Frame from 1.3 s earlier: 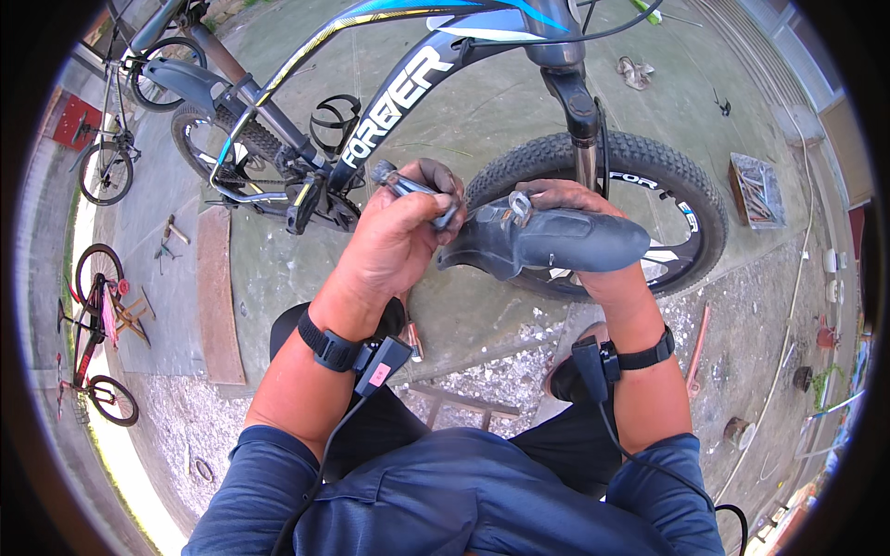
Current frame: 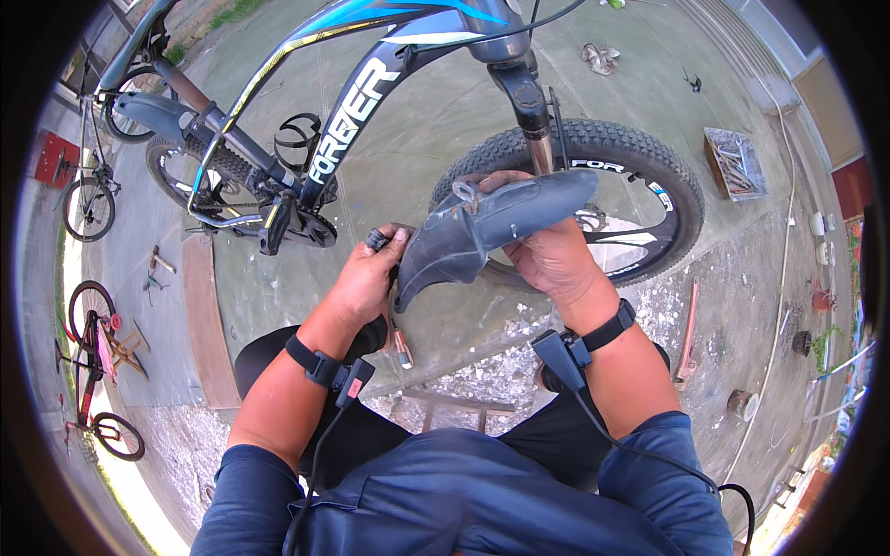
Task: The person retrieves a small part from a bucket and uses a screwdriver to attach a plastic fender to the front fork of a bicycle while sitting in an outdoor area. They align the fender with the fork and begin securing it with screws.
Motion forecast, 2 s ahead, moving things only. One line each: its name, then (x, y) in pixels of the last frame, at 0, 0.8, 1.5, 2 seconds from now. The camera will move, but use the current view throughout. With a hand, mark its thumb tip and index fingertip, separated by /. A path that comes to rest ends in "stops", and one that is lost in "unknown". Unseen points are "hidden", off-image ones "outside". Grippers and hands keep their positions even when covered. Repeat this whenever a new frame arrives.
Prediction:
gray plastic bicycle fender: (487, 225) (443, 166) (481, 141) (499, 138)
metal bolt and small hardware bunch: (381, 240) (375, 171) (426, 136) (444, 119)
left hand: (401, 232)/(418, 235) (389, 171)/(398, 180) (440, 141)/(449, 148) (458, 124)/(462, 136)
right hand: (503, 217)/(489, 181) (590, 164)/(604, 132) (568, 148)/(595, 107) (584, 146)/(589, 113)

